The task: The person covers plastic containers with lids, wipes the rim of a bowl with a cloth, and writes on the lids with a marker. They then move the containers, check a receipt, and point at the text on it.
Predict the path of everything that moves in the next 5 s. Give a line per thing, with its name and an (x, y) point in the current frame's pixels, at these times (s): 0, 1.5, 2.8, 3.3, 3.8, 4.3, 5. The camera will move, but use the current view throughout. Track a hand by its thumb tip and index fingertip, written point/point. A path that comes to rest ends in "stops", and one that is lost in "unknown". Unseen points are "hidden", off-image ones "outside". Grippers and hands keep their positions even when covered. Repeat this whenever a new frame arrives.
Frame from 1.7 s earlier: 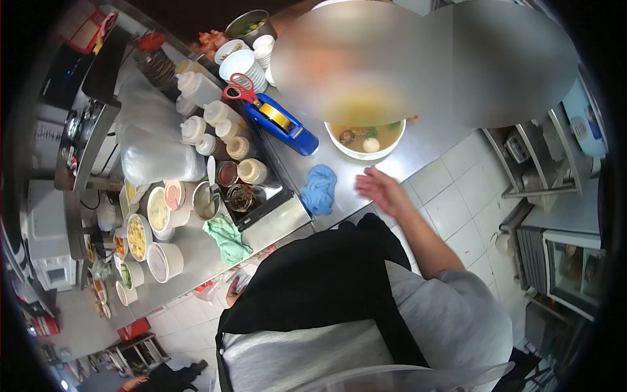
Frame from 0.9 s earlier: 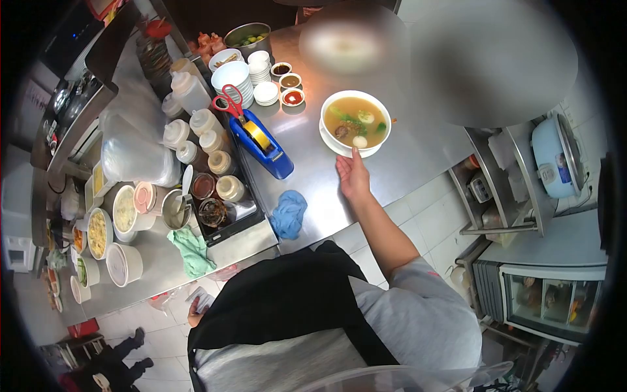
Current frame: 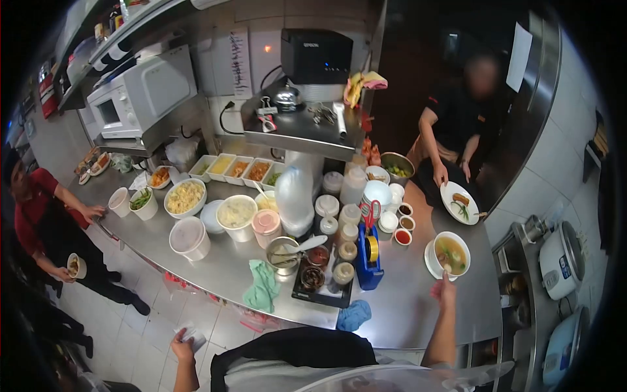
white paper receipt: (191, 338) (64, 269) hidden hidden hidden hidden hidden
paper tub of eggplant: (75, 266) (75, 266) (75, 266) (75, 266) (130, 218) (145, 225) (145, 225)
left hand: (194, 341)/(186, 330) (65, 275)/(58, 269) (111, 260)/(113, 260) (133, 215)/(136, 218) (135, 229)/(137, 229) (171, 217)/(175, 209) (188, 221)/(192, 218)
right hand: (445, 270)/(441, 277) (135, 28)/(133, 27) (68, 106)/(77, 103) (136, 230)/(140, 224) (200, 239)/(208, 237) (194, 234)/(198, 230) (197, 224)/(200, 227)

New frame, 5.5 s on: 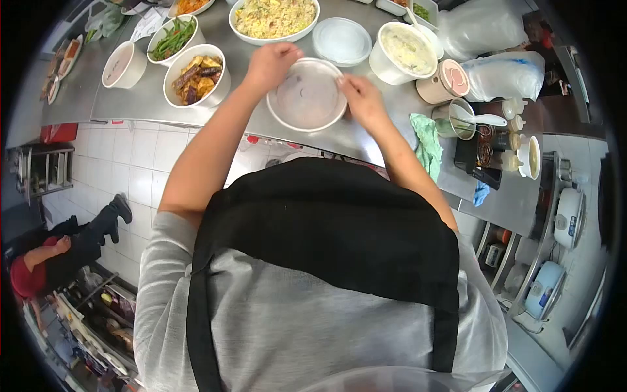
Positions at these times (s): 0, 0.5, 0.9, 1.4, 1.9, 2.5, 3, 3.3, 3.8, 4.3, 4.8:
large lidded tub of pinkish food: (307, 94) (304, 92) (300, 89) (300, 89) (299, 90) (301, 92) (299, 94) (303, 93) (315, 102) (322, 98) (315, 95)
left hand: (296, 54)/(294, 57) (277, 86)/(267, 64) (264, 79)/(262, 68) (266, 71)/(271, 63) (281, 62)/(283, 58) (291, 61)/(294, 54) (287, 65)/(290, 61) (292, 63)/(299, 58) (334, 115)/(348, 69) (352, 119)/(365, 72) (517, 216)/(512, 219)
right hand: (338, 84)/(336, 81) (331, 75)/(330, 69) (329, 74)/(327, 66) (326, 70)/(325, 63) (317, 61)/(312, 59) (306, 61)/(302, 61) (312, 64)/(311, 62) (344, 60)/(343, 63) (433, 88)/(434, 71) (526, 203)/(537, 193) (515, 154)/(522, 150)

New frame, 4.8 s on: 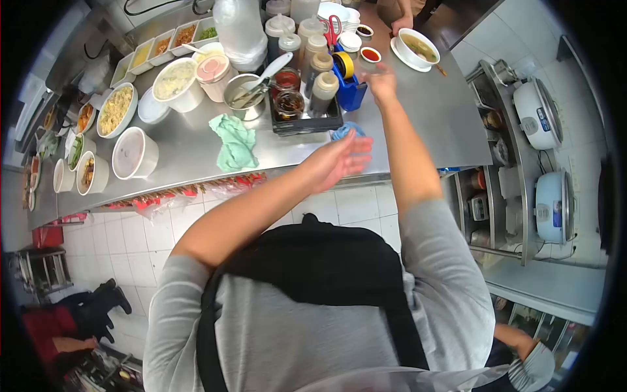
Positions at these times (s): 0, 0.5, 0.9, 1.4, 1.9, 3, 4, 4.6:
large lidded tub of pinkish food: (134, 154) (134, 154) (134, 154) (134, 154) (134, 154) (123, 146) (131, 144) (87, 147)
strip of clear tape: hidden (382, 143) (394, 151) (187, 209) (151, 189) (131, 149) (140, 144) hidden
left hand: (351, 130)/(370, 141) (366, 97)/(355, 96) (394, 102)/(383, 95) (150, 226)/(141, 231) (115, 205)/(107, 208) (111, 158)/(98, 148) (144, 175)/(142, 165) (93, 182)/(86, 190)
right hand: (363, 75)/(377, 65) (395, 182)/(407, 170) (396, 180)/(403, 167) (209, 188)/(212, 185) (161, 169)/(165, 168) (135, 130)/(143, 108) (239, 64)/(235, 59) (211, 138)/(206, 138)

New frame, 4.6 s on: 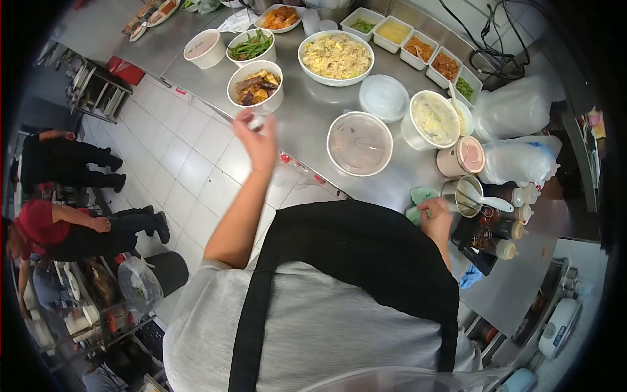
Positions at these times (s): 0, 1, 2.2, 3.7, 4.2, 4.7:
paper tub of eggplant: (256, 87) (315, 159) (340, 132) stops
lidded tub of creamy white food: (431, 121) (431, 121) (416, 112) (406, 108) stops
left hand: (271, 115)/(250, 111) (276, 150)/(280, 152) (387, 101)/(398, 99) (339, 92)/(337, 78) (503, 293)/(498, 297) (509, 257)/(502, 259)
right hand: (425, 210)/(424, 207) (382, 116)/(383, 110) (434, 113)/(441, 110) (531, 278)/(532, 276) (515, 237)/(510, 240) (478, 317)/(475, 317)

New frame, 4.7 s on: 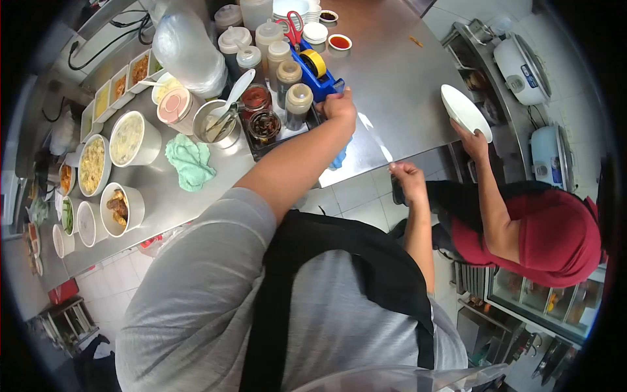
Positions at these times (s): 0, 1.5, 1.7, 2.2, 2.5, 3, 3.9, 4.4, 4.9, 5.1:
lidded tub of creamy white food: (133, 139) (133, 139) (133, 139) (135, 143) (140, 137) (114, 139) stops
green cloth: (190, 162) (190, 162) (190, 162) (181, 158) (161, 207) (176, 172) (137, 177) stops
stack of clear plastic lids: (105, 148) (105, 148) (105, 148) (105, 148) (105, 148) (127, 133) (139, 213) (143, 203) (160, 210) (165, 182)
strip of clear tape: (374, 136) (131, 139) (132, 136) hidden hidden hidden hidden hidden hidden hidden
left hand: (346, 88)/(345, 98) (114, 158)/(110, 155) (111, 153)/(108, 147) (116, 133)/(124, 130) (119, 129)/(128, 126) (116, 121)/(119, 119) (117, 201)/(111, 183) (123, 216)/(112, 189) (116, 201)/(119, 200) (122, 172)/(124, 172)
right hand: (392, 167)/(391, 170) (156, 122)/(159, 120) (143, 109)/(148, 106) (179, 176)/(173, 162) (155, 206)/(151, 197) (170, 197)/(161, 174) (131, 203)/(131, 179) (117, 191)/(103, 185) (116, 208)/(113, 201) (118, 213)/(115, 211)

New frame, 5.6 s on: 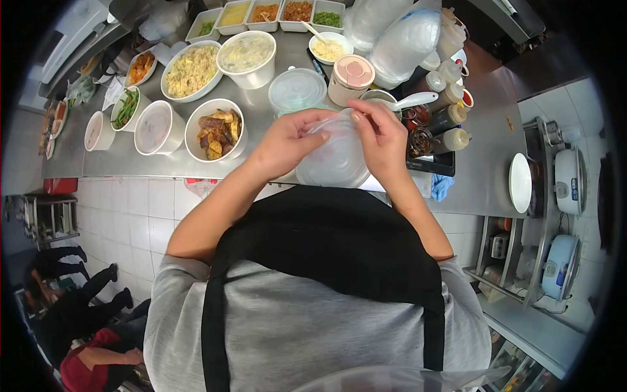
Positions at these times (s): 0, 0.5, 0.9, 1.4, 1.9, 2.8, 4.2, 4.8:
clear round plastic lid: (333, 150) (321, 148) (341, 157) (336, 162) (224, 152) (200, 136) (221, 132) (223, 132)
left hand: (329, 137)/(339, 121) (313, 134)/(321, 111) (328, 111)/(330, 112) (304, 65)/(299, 71) (182, 136)/(181, 126) (175, 138)/(171, 132) (204, 109)/(207, 102) (208, 111)/(212, 105)
right hand: (355, 116)/(352, 100) (338, 126)/(333, 108) (341, 124)/(347, 118) (353, 170)/(351, 164) (223, 125)/(214, 113) (217, 115)/(214, 102) (225, 105)/(222, 101) (228, 108)/(227, 104)

